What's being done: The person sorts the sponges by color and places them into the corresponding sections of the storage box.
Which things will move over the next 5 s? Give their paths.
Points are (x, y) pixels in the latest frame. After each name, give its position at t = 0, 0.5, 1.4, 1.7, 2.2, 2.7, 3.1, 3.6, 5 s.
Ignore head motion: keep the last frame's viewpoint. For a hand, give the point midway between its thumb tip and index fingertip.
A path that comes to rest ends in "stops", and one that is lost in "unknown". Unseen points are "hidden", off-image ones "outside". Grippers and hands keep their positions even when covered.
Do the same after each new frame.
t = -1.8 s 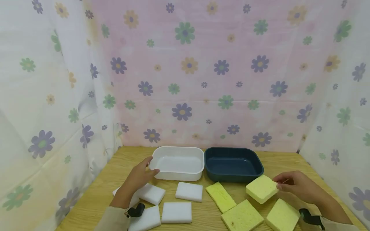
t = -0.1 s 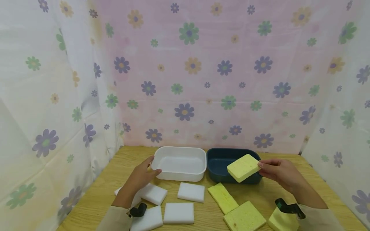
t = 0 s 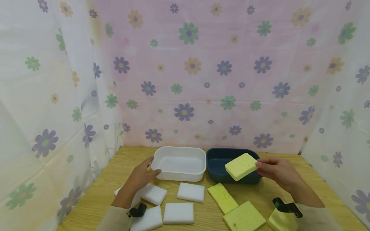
yellow sponge: (242, 166) (230, 161) (211, 152) (204, 152) (195, 152) (187, 154) (181, 157) (174, 161) (176, 168)
right hand: (253, 163) (241, 158) (220, 149) (212, 149) (203, 148) (193, 150) (187, 153) (178, 157) (183, 155)

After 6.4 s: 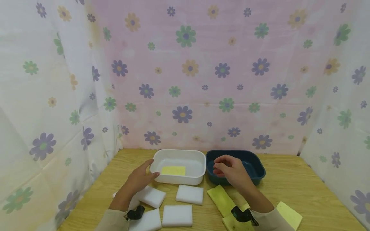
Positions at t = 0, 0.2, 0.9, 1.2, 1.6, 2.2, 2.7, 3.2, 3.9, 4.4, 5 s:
thin yellow sponge: (221, 200) (221, 200) (221, 200) (221, 200) (221, 200) (221, 200) (221, 200) (220, 200) (219, 194) (218, 182) (212, 167)
right hand: (211, 163) (215, 165) (228, 175) (233, 178) (231, 185) (228, 192) (225, 200) (226, 203) (222, 195) (221, 187) (216, 175)

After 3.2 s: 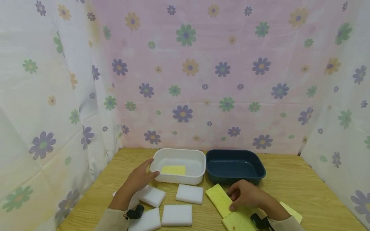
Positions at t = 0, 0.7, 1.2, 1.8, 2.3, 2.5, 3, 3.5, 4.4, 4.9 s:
thin yellow sponge: (220, 200) (219, 194) (218, 182) (212, 166) (202, 160) (200, 158) (196, 161) (194, 166) stops
right hand: (226, 202) (222, 194) (221, 186) (216, 175) (207, 168) (205, 166) (201, 162) (198, 163) (197, 166) (200, 168)

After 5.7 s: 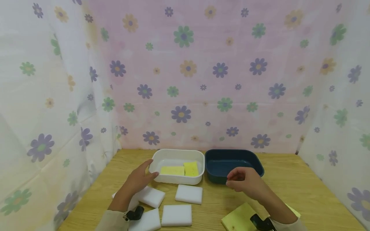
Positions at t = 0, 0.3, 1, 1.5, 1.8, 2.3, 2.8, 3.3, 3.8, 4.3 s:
yellow sponge with brown spot: (240, 218) (240, 218) (240, 218) (240, 218) (240, 218) (240, 216) (237, 209) (232, 203) (224, 193) (214, 179)
right hand: (223, 180) (243, 185) (256, 204) (251, 208) (249, 211) (248, 214) (248, 208) (243, 201) (236, 192) (224, 181)

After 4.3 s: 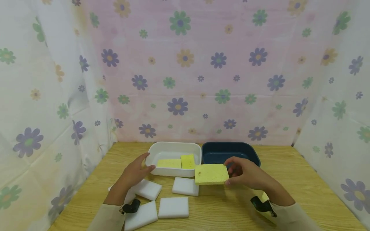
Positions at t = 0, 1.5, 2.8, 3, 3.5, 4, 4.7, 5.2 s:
yellow sponge with brown spot: (212, 174) (183, 156) (167, 163) stops
right hand: (221, 174) (189, 154) (170, 158) (171, 156) (177, 156) (197, 162) (240, 175) (268, 187)

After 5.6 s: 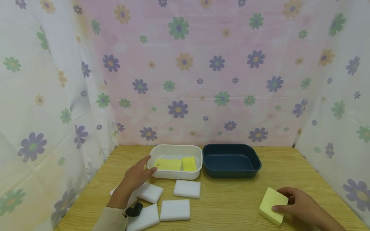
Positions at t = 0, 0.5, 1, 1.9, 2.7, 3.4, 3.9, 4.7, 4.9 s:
thick yellow sponge: (273, 206) (273, 207) (270, 208) (251, 201) (240, 196) (222, 170) (209, 157) (196, 151) (195, 153)
right hand: (271, 197) (270, 199) (269, 198) (251, 194) (241, 183) (228, 160) (216, 154) (200, 151) (198, 155)

